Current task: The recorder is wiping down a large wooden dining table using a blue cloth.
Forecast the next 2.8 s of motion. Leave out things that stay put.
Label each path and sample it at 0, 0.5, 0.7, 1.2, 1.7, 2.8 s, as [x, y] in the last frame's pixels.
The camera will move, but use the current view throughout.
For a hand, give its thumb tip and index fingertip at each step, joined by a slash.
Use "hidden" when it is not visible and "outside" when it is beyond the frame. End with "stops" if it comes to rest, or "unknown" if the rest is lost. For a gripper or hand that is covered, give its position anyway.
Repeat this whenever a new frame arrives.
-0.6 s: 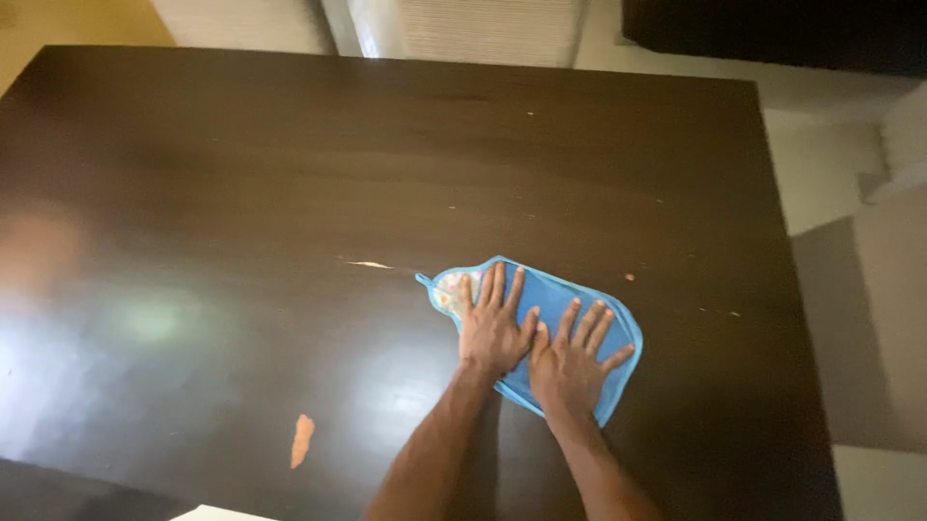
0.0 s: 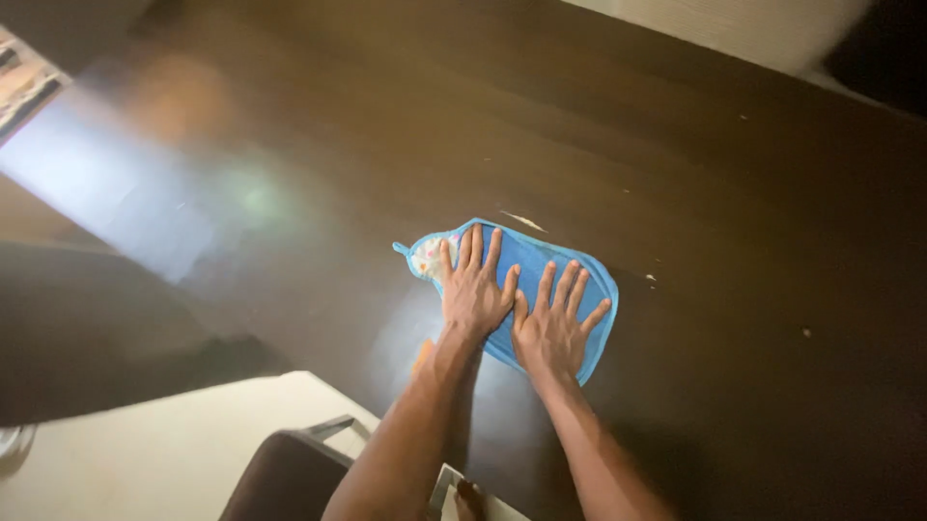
blue cloth: [519, 294] [456, 376] [478, 414] [693, 471] outside [546, 352]
left hand: [518, 270]/[493, 228] [446, 350]/[405, 320] [463, 384]/[416, 360] [688, 452]/[635, 410] outside/[790, 482] [542, 329]/[522, 285]
right hand: [519, 295]/[557, 264] [467, 377]/[478, 335] [490, 408]/[494, 364] [698, 455]/[713, 406] outside [547, 345]/[588, 324]

